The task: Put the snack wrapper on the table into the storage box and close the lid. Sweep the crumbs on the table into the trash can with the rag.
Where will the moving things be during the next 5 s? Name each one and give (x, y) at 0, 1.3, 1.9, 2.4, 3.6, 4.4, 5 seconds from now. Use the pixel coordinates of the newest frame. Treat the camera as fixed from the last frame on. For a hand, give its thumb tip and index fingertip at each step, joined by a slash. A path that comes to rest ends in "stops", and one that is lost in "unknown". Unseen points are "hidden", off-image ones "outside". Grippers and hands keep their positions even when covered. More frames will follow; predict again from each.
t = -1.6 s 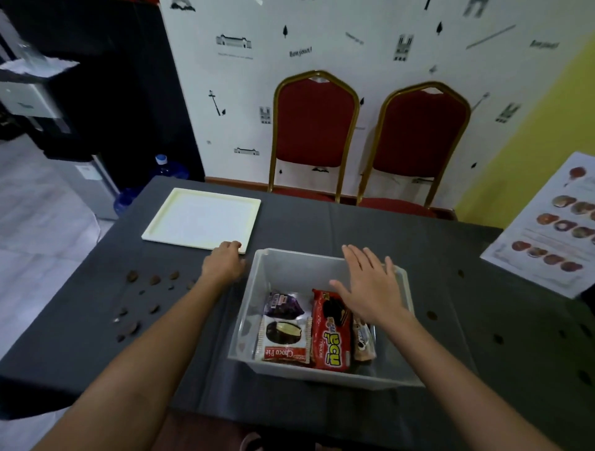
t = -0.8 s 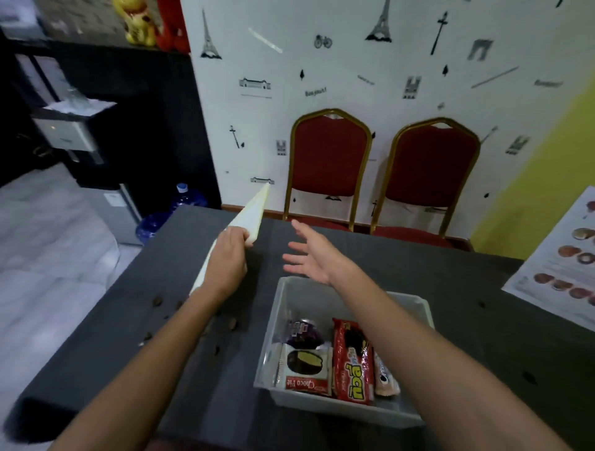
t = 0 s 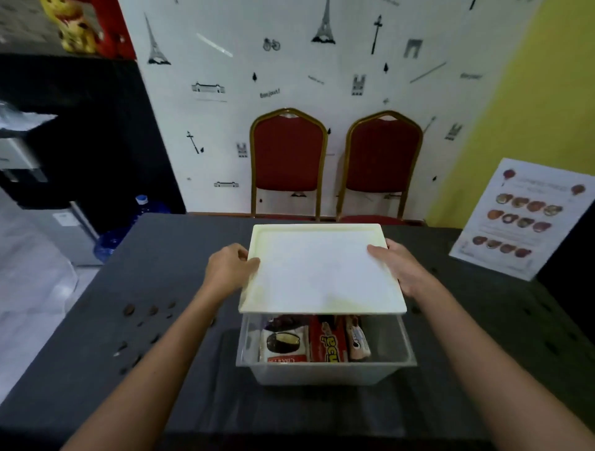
white box lid: (320, 268) (323, 311) (288, 250) (196, 205) (187, 208) stops
clear plastic storage box: (324, 339) (319, 342) (288, 281) (201, 232) (192, 234) stops
left hand: (256, 257)/(250, 260) (256, 294)/(252, 277) (215, 243)/(218, 267) (138, 199)/(138, 210) (261, 232)/(265, 211) outside outside
right hand: (367, 248)/(364, 246) (386, 289)/(396, 268) (349, 231)/(344, 247) (245, 194)/(248, 204) (307, 238)/(323, 221) outside outside

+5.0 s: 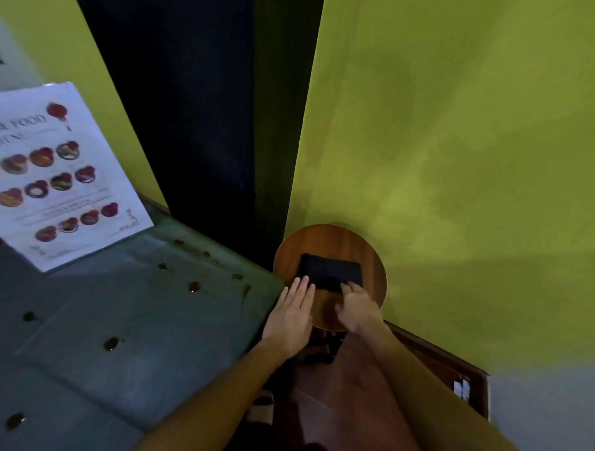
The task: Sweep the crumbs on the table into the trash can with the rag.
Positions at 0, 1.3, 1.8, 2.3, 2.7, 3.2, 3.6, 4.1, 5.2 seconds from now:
black rag: (329, 272) (167, 361) outside outside outside hidden hidden hidden hidden
left hand: (309, 309)/(309, 278) (98, 361)/(108, 361) outside unknown
right hand: (337, 301)/(343, 279) (144, 380)/(159, 376) outside outside outside unknown

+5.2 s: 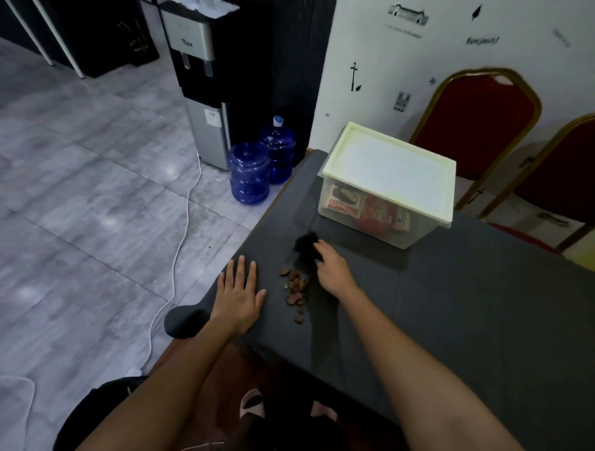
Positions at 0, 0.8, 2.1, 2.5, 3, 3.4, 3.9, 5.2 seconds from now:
black rag: (310, 252) (311, 335) (410, 353) (410, 353) (410, 353) (410, 353) (410, 353) (311, 282)
black trash can: (102, 409) (102, 409) (102, 409) (102, 409) (119, 433) (127, 450) outside (207, 413)
left hand: (266, 287)/(251, 259) (264, 288)/(251, 260) (193, 434)/(174, 428) outside outside outside outside outside
right hand: (319, 260)/(315, 243) (327, 343)/(300, 335) (198, 400)/(191, 365) (145, 429)/(135, 406) (158, 411)/(157, 405) (167, 404)/(158, 403) (190, 403)/(180, 407) (297, 274)/(294, 257)

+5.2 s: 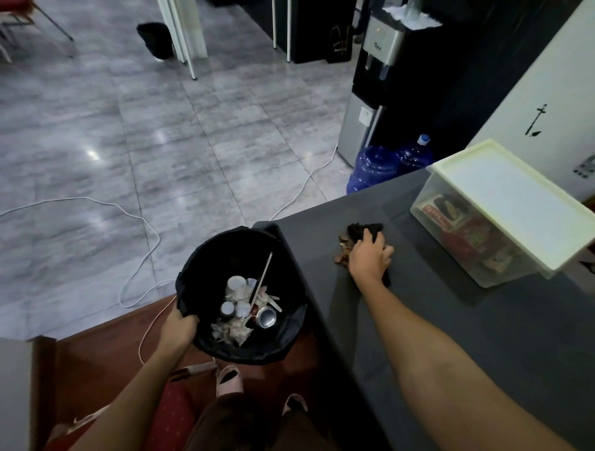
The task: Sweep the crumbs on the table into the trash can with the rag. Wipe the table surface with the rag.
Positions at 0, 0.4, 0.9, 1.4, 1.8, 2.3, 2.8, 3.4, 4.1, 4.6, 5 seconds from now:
black rag: (368, 244) (285, 264) (400, 265) (403, 274) (403, 274) (403, 274) (403, 274) (403, 274) (395, 265) (434, 300) outside
black trash can: (242, 295) (243, 299) (235, 304) (190, 293) (183, 283) (201, 291) (204, 285) (204, 285) (204, 285) (204, 285) hidden
brown crumbs: (345, 251) (247, 306) hidden hidden hidden hidden hidden hidden hidden hidden hidden
left hand: (196, 322)/(197, 308) (199, 325)/(198, 306) (192, 332)/(191, 315) (140, 329)/(127, 320) (145, 309)/(136, 308) (175, 307)/(174, 317) (169, 252)/(161, 237) (296, 212)/(308, 183) (359, 291)/(360, 262) (393, 321)/(385, 301) (467, 435)/(471, 404)
right hand: (360, 242)/(367, 230) (278, 259)/(277, 246) (387, 264)/(395, 247) (246, 281)/(243, 257) (226, 270)/(223, 268) (224, 280)/(228, 281) (191, 243)/(197, 228) (344, 218)/(361, 194) (393, 274)/(408, 247) (438, 315)/(441, 295) outside

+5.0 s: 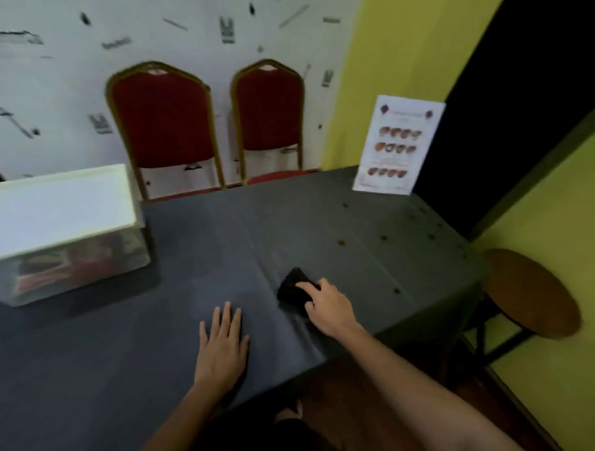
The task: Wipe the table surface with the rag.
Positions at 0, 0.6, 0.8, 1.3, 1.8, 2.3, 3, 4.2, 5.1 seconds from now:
black rag: (297, 291) (379, 291) (388, 285) (397, 296) (397, 295) (391, 277) (381, 235) (350, 253) (350, 245)
left hand: (248, 333)/(236, 314) (351, 303)/(333, 281) (354, 301)/(336, 287) (354, 303)/(337, 284) (354, 302)/(337, 284) (340, 267)/(325, 257) (328, 248)/(311, 235) (317, 251)/(300, 241) (314, 250)/(301, 245)
right hand: (307, 298)/(298, 280) (375, 314)/(368, 287) (395, 301)/(383, 287) (401, 306)/(383, 299) (402, 301)/(385, 298) (398, 280)/(379, 277) (384, 241)/(373, 232) (364, 257)/(346, 255) (369, 255)/(348, 247)

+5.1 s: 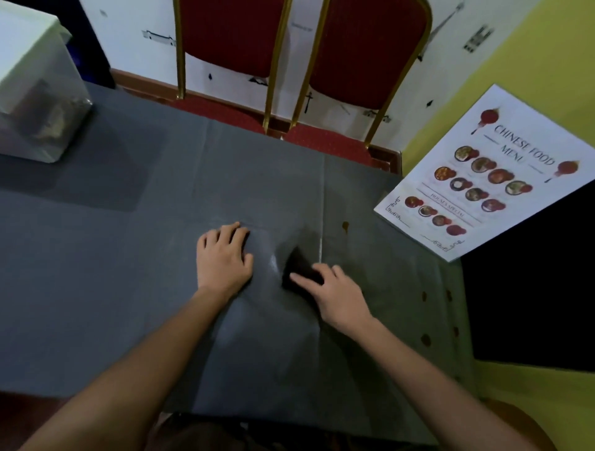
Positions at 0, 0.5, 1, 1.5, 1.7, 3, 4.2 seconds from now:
black rag: (302, 274) (313, 229) (305, 230) (306, 258) (377, 270) (330, 333) (289, 238)
left hand: (244, 254)/(241, 237) (251, 230)/(246, 203) (251, 230)/(246, 202) (253, 230)/(247, 203) (259, 257)/(251, 228) (259, 273)/(255, 242) (248, 272)/(244, 239)
right hand: (317, 301)/(294, 277) (318, 241)/(309, 221) (310, 244)/(301, 224) (308, 272)/(302, 249) (382, 283)/(379, 259) (339, 359)/(321, 334) (305, 239)/(283, 231)

